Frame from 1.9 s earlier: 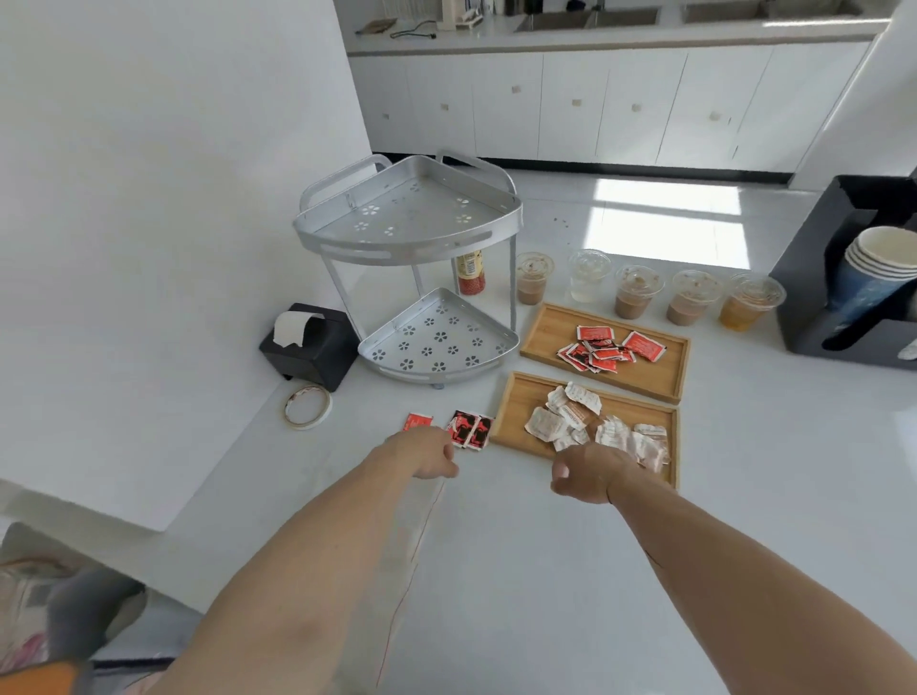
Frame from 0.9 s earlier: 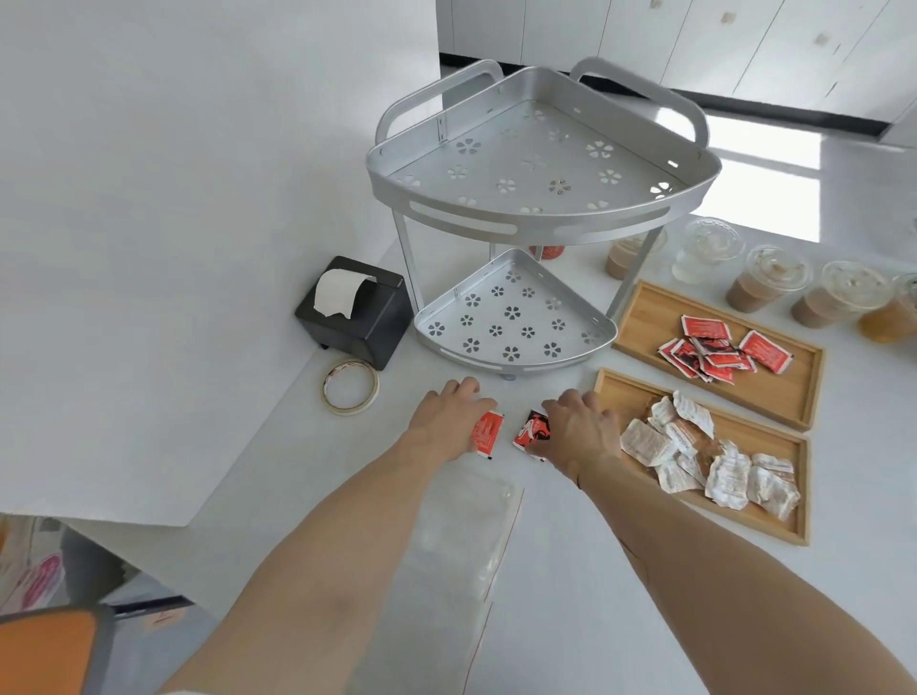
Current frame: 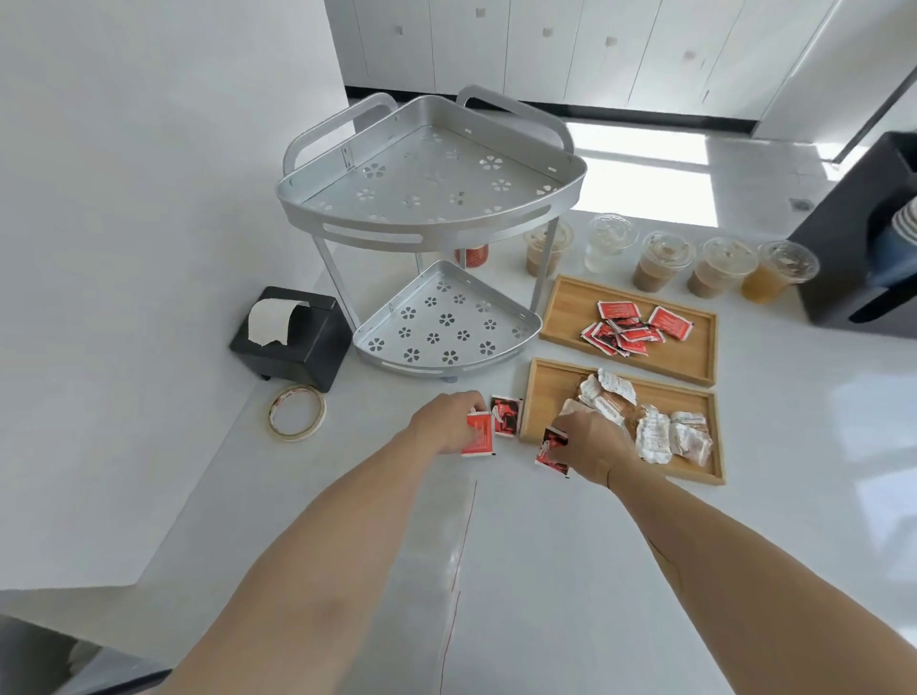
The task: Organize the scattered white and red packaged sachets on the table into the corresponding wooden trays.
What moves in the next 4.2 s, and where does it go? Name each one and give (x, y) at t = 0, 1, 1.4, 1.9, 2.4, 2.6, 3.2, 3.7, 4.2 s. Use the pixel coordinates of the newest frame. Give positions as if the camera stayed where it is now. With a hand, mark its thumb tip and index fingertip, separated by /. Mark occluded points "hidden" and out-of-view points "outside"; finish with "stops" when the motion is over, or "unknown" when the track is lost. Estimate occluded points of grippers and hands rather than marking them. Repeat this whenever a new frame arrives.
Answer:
red sachet: (477, 433) (507, 430) (524, 444) (581, 415) (577, 332) (577, 324) (581, 322) (589, 311) (584, 314)
red and black sachet: (553, 451) (608, 498) (645, 476) (698, 425) (692, 368) (685, 357) (670, 359) (681, 349) (680, 348)
red and black sachet: (504, 416) (515, 432) hidden hidden hidden hidden hidden hidden hidden
left hand: (470, 429)/(483, 412) (490, 429)/(496, 409) (517, 440)/(521, 425) (585, 409)/(600, 398) (583, 314)/(594, 311) (582, 306)/(596, 299) (587, 301)/(587, 291) (597, 313)/(590, 306) (599, 404)/(590, 413)
right hand: (555, 451)/(565, 446) (618, 484)/(609, 469) (664, 463)/(649, 455) (713, 415)/(700, 402) (701, 346)/(695, 342) (700, 333)/(688, 329) (685, 327)/(684, 319) (707, 332)/(705, 333) (752, 407)/(739, 402)

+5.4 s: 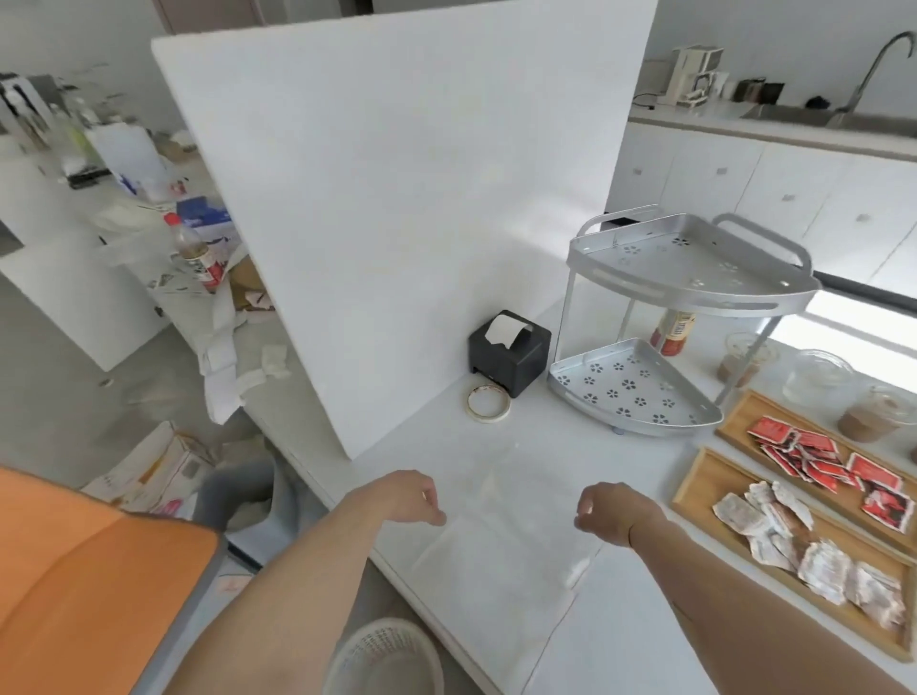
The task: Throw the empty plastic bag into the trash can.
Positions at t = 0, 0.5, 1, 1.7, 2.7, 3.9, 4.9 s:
clear zip plastic bag: (494, 573) (494, 573) (495, 587) (510, 599) (263, 651) outside outside
clear zip plastic bag: (530, 509) (530, 509) (543, 531) (597, 515) (394, 549) (402, 694) (413, 687)
left hand: (446, 520)/(433, 506) (462, 535)/(468, 491) (457, 521)/(461, 509) (477, 550)/(472, 549) outside outside outside
right hand: (581, 517)/(582, 513) (576, 526)/(594, 509) (603, 540)/(607, 518) (671, 536)/(659, 543) (384, 574)/(383, 583) (381, 674)/(382, 675) (408, 683)/(413, 681)

